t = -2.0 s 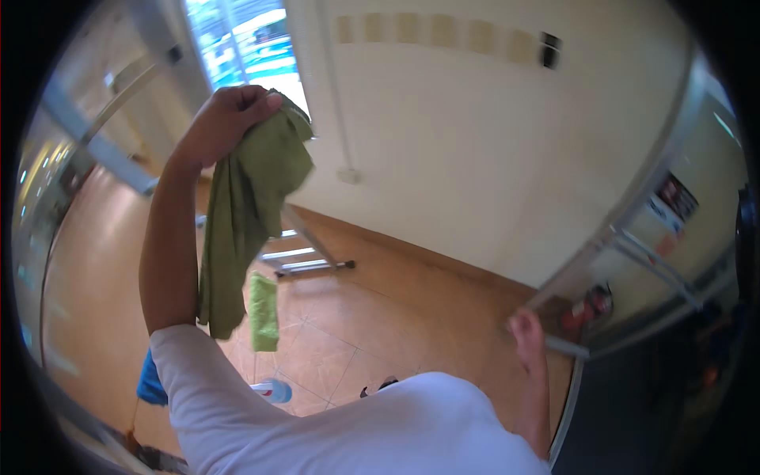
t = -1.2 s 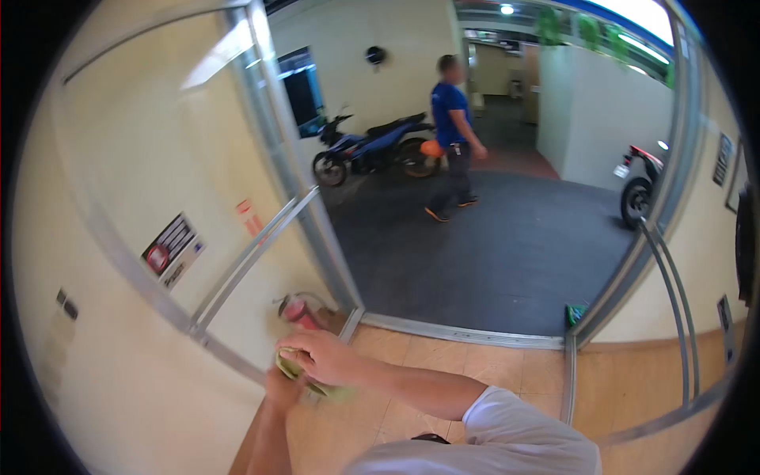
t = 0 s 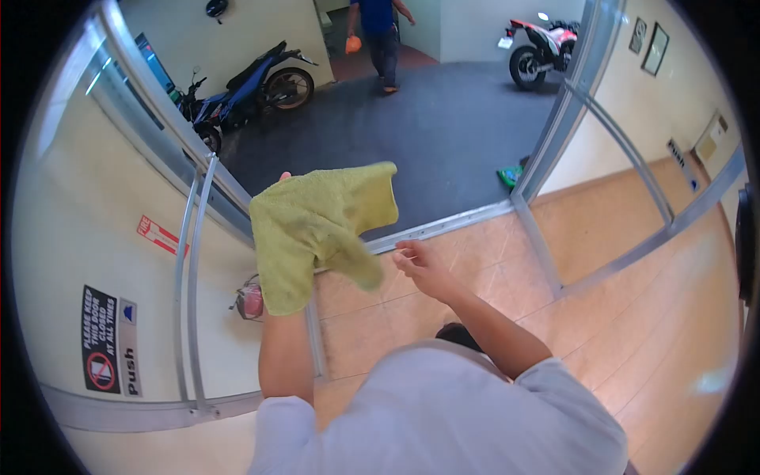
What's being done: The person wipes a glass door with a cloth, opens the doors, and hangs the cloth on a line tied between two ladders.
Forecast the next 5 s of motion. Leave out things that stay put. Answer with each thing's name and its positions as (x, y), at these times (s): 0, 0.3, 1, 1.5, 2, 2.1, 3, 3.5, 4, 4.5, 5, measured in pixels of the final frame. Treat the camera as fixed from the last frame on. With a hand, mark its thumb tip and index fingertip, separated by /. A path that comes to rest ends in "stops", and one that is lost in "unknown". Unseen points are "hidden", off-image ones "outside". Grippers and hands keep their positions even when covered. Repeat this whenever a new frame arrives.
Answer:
stained green cloth: (318, 226) (284, 232) (274, 286) (357, 439) outside outside outside (326, 169) (337, 100) (352, 36) (489, 135)
left hand: (285, 198)/(296, 174) (281, 199)/(275, 178) (226, 377)/(212, 358) outside unknown
right hand: (398, 250)/(399, 240) (349, 254)/(350, 249) (278, 199)/(260, 218) (234, 304)/(206, 318) (387, 457)/(386, 469) (482, 443)/(473, 448) (459, 66)/(457, 56) (545, 277)/(549, 277) (516, 245)/(515, 247) (523, 172)/(526, 177) (503, 308)/(497, 314)

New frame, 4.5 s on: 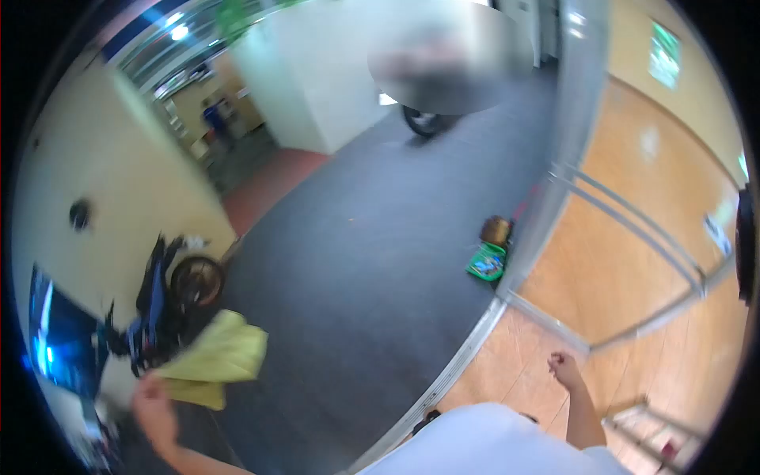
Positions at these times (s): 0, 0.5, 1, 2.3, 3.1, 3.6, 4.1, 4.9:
stained green cloth: (216, 356) (520, 448) (658, 416) hidden hidden hidden hidden hidden
left hand: (158, 381)/(155, 373) (466, 304)/(457, 300) (662, 398)/(657, 395) unknown
right hand: (548, 359)/(551, 355) (567, 465)/(563, 469) (621, 461)/(620, 463) unknown

